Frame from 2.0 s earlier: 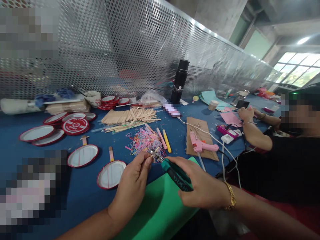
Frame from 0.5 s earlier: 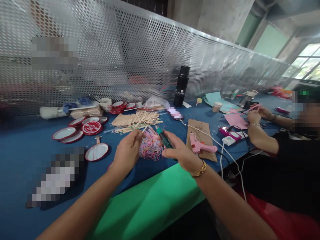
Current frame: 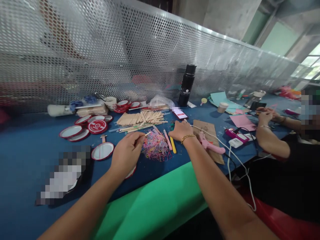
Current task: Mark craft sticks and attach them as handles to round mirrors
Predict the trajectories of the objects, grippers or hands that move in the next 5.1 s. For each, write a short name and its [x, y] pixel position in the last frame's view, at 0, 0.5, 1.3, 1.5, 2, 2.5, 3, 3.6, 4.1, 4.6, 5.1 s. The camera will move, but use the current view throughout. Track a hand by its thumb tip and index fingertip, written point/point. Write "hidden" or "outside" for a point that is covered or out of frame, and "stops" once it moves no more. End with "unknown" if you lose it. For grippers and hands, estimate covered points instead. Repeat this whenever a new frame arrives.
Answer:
green-handled cutting pliers: [173, 126] [179, 130] stops
small wooden stick: [147, 134] [147, 135] hidden hidden hidden [143, 129] [142, 134] [141, 134] [139, 130] [145, 134] [144, 133]
pink hot glue gun: [206, 144] [206, 144] [206, 144] [206, 144] [206, 144] [206, 144] [206, 144] [206, 144] [206, 144] [204, 143] [194, 130]
left hand: [143, 137]/[146, 139] [144, 137]/[145, 139] [140, 138]/[142, 143] [139, 139]/[141, 144] [141, 140]/[143, 146] [136, 133]/[139, 131] [142, 133]/[142, 135] [141, 135]/[138, 134] [137, 132]/[134, 128] [143, 135]/[140, 131] [142, 135]/[139, 131]
right hand: [169, 133]/[176, 126] [154, 132]/[151, 129] [147, 138]/[145, 141] [147, 138]/[145, 141] [145, 139]/[147, 146] [151, 130]/[145, 128] [144, 135]/[144, 135] [141, 133]/[142, 134] [167, 132]/[164, 122] [210, 149]/[208, 142] [189, 142]/[185, 134]

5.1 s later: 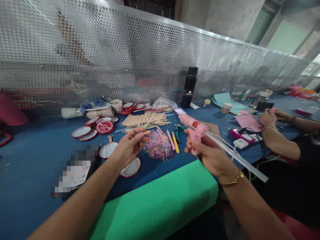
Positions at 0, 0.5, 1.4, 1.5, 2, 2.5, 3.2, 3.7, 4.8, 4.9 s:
small wooden stick: [148, 133] [148, 133] [147, 133] [147, 133] [147, 133] [147, 133] [144, 129] [137, 125] [141, 127] [147, 129]
pink hot glue gun: [195, 129] [170, 142] [169, 142] [169, 142] [169, 141] [168, 142] [204, 138] [208, 148] stops
red-rimmed round mirror with stick handle: [130, 167] [130, 167] [130, 167] [130, 167] [130, 167] [130, 167] [130, 167] [130, 167] [159, 161] [157, 163]
left hand: [146, 134]/[143, 131] [146, 135]/[143, 132] [146, 135]/[143, 131] [146, 135]/[143, 131] [146, 135]/[144, 131] [145, 135]/[143, 131] [142, 131]/[140, 127] [136, 127]/[132, 123] [140, 128]/[137, 125] [144, 131]/[142, 127]
right hand: [191, 140]/[187, 134] [175, 148]/[163, 155] [175, 147]/[165, 155] [175, 147]/[165, 154] [175, 147]/[165, 155] [175, 147]/[165, 155] [210, 147]/[205, 139] [212, 151]/[211, 142] [158, 173]/[162, 148] [157, 175]/[160, 150]

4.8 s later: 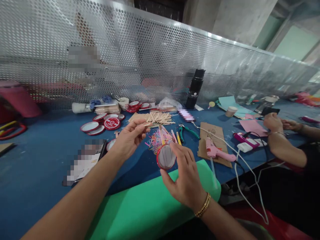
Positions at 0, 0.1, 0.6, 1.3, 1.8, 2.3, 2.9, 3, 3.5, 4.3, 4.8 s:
left hand: [147, 126]/[145, 122] [151, 129]/[149, 125] [153, 131]/[151, 127] [154, 131]/[152, 127] [153, 131]/[152, 126] [151, 128]/[153, 126] [153, 130]/[153, 126] [153, 130]/[153, 126] [147, 125]/[155, 127] [153, 129]/[155, 128] [153, 131]/[153, 128]
right hand: [164, 169]/[169, 145] [163, 171]/[168, 147] [161, 171]/[165, 150] stops

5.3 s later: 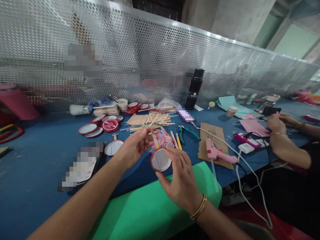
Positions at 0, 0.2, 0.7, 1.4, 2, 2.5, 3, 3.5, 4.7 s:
red-rimmed round mirror with stick handle: [161, 161] [162, 160] [161, 160] [141, 143] [113, 148] [113, 149] [114, 146] stops
left hand: [150, 130]/[154, 129] [153, 132]/[153, 133] [153, 134]/[150, 138] unknown
right hand: [160, 169]/[163, 153] [162, 168]/[164, 152] [162, 167]/[163, 152] [140, 150]/[141, 140] [104, 157]/[118, 141] [104, 158]/[118, 142] [137, 148]/[137, 135] [177, 137]/[176, 139] [164, 134]/[162, 134]

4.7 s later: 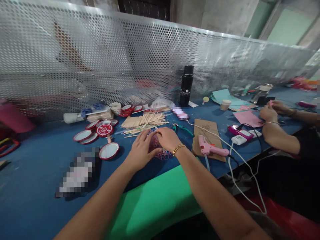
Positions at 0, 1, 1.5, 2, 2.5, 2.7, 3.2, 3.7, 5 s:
left hand: [161, 149]/[156, 133] [163, 155]/[165, 143] [149, 141]/[154, 134] [149, 141]/[154, 136] [149, 148]/[155, 143] [148, 147]/[154, 141] [151, 145]/[155, 139] [150, 146]/[154, 138] [163, 134]/[166, 121]
right hand: [158, 134]/[156, 134] [165, 143]/[162, 132] [152, 132]/[148, 129] [152, 132]/[148, 130] [151, 137]/[148, 135] [150, 138]/[146, 137] [152, 140]/[147, 137] [152, 141]/[145, 138] [159, 125]/[156, 127]

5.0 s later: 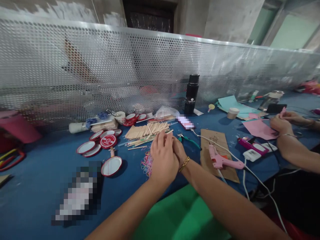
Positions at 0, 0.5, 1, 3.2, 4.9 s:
round mirror with red printed back: [109, 141] [109, 141] [109, 141] [120, 133] [144, 147]
left hand: [169, 148]/[172, 133] [176, 149]/[177, 137] [223, 204]/[225, 185] [238, 239]/[230, 232] [149, 147]/[152, 145]

